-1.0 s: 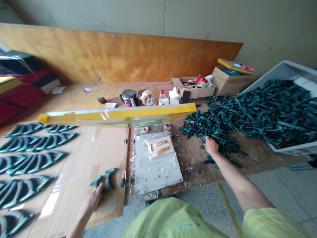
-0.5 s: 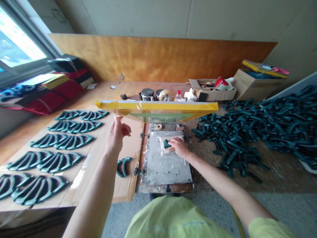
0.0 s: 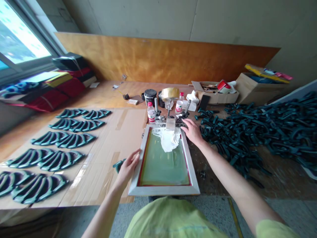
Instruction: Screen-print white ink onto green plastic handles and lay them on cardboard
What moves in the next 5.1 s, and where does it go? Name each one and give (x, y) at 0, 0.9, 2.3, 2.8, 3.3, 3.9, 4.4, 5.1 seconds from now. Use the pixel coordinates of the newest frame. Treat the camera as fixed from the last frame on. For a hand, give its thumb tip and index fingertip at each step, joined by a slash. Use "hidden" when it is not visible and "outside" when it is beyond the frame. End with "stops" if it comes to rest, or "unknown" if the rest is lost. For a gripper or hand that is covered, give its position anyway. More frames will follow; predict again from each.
screen-printing frame with yellow tape: (165, 157) (165, 158) (164, 114) (164, 114) (165, 150) (165, 158) (165, 157) (167, 118)
small wooden squeegee: (170, 124) (172, 148) hidden hidden (171, 120) (170, 141) (172, 148) hidden
green plastic handle: hidden hidden (219, 149) (174, 146) hidden hidden hidden (173, 146)
left hand: (138, 154)/(140, 150) (143, 159)/(142, 155) unknown
right hand: (182, 128)/(180, 121) (175, 148)/(171, 149) (218, 150)/(213, 151) (175, 148)/(173, 147) (186, 136)/(182, 132) (175, 142)/(172, 143) (176, 148)/(171, 149) (184, 137)/(184, 134)

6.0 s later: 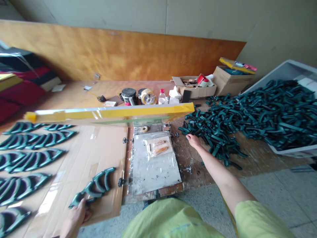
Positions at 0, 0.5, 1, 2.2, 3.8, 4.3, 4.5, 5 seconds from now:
screen-printing frame with yellow tape: (133, 116) (133, 116) (141, 154) (147, 161) (157, 110) stops
small wooden squeegee: hidden hidden (152, 119) (156, 140) hidden hidden hidden hidden
green plastic handle: (188, 136) (158, 146) hidden hidden (67, 223) (71, 211) stops
green plastic handle: hidden hidden hidden hidden (194, 128) (179, 132) (166, 141) (160, 146)
right hand: (188, 136)/(188, 137) (164, 148)/(159, 147) (174, 131)/(169, 135) (158, 143)/(152, 142) (193, 131)/(193, 127) (177, 134)/(179, 131) (165, 145)/(166, 142) (160, 149)/(160, 147)

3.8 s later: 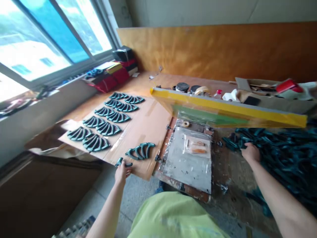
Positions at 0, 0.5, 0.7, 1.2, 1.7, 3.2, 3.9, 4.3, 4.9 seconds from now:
green plastic handle: (122, 163) (125, 157) (126, 157) (125, 157) (124, 157) (126, 160) stops
green plastic handle: (244, 146) (226, 142) (207, 145) (198, 147) (198, 146) (198, 146) (192, 145) stops
left hand: (124, 161)/(128, 164) (129, 157)/(129, 163) (130, 156)/(128, 158) (134, 154)/(132, 153) (132, 156)/(133, 154) (150, 153)/(148, 154) (148, 151)/(140, 151) (151, 153)/(148, 153) (151, 151)/(148, 151)
right hand: (242, 148)/(244, 145) (222, 144)/(225, 142) (205, 148)/(206, 145) (198, 149)/(198, 147) (198, 149)/(198, 147) (198, 150)/(198, 147) (194, 148)/(192, 145) stops

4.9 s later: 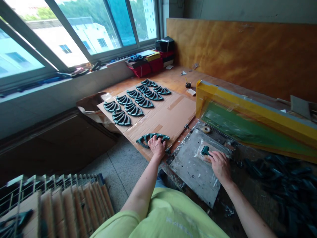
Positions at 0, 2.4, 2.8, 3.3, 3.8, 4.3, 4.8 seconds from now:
screen-printing frame with yellow tape: (247, 122) (247, 122) (247, 122) (206, 159) (198, 158) stops
small wooden squeegee: hidden (229, 128) (229, 128) (229, 128) (219, 139) (212, 157) (212, 155)
green plastic handle: (164, 139) (183, 97) stops
green plastic handle: (159, 137) (180, 96) stops
green plastic handle: (153, 137) (177, 94) stops
green plastic handle: (147, 139) (174, 93) stops
green plastic handle: (141, 141) (171, 93) stops
left hand: (164, 142)/(162, 141) (178, 116)/(176, 113) (183, 111)/(183, 111) (184, 130)/(185, 133) (181, 143)/(180, 138) stops

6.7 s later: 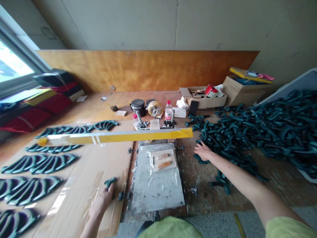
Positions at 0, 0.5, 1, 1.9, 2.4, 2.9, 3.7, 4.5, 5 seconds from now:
screen-printing frame with yellow tape: (136, 137) (136, 137) (136, 137) (143, 159) (151, 174) (152, 174) (150, 135) (155, 125) (155, 125)
small wooden squeegee: (155, 124) (155, 124) (155, 124) (155, 124) (158, 142) (160, 152) hidden hidden hidden
green plastic handle: hidden (205, 156) (161, 159) hidden hidden hidden (160, 160) (128, 178) (94, 197)
green plastic handle: hidden hidden hidden hidden hidden hidden hidden (191, 154) (160, 159)
right hand: (200, 155)/(195, 153) (209, 159)/(203, 155) (162, 163)/(161, 160) unknown

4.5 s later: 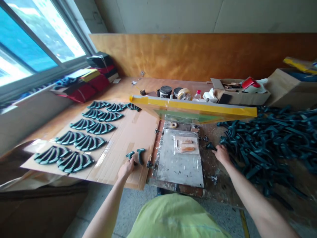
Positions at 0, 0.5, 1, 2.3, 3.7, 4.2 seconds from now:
screen-printing frame with yellow tape: (187, 112) (187, 112) hidden (175, 155) (183, 111) (183, 111)
small wooden squeegee: hidden hidden (184, 120) (182, 128) hidden hidden
green plastic handle: (158, 151) (135, 157) stops
green plastic handle: (212, 147) (185, 144) hidden hidden hidden (130, 161)
green plastic handle: hidden hidden hidden hidden (225, 144) (184, 144)
right hand: (214, 150)/(216, 148) (188, 146)/(184, 144) (198, 135)/(196, 132) (183, 133)/(178, 124) (228, 152)/(224, 145) (188, 142)/(191, 139)

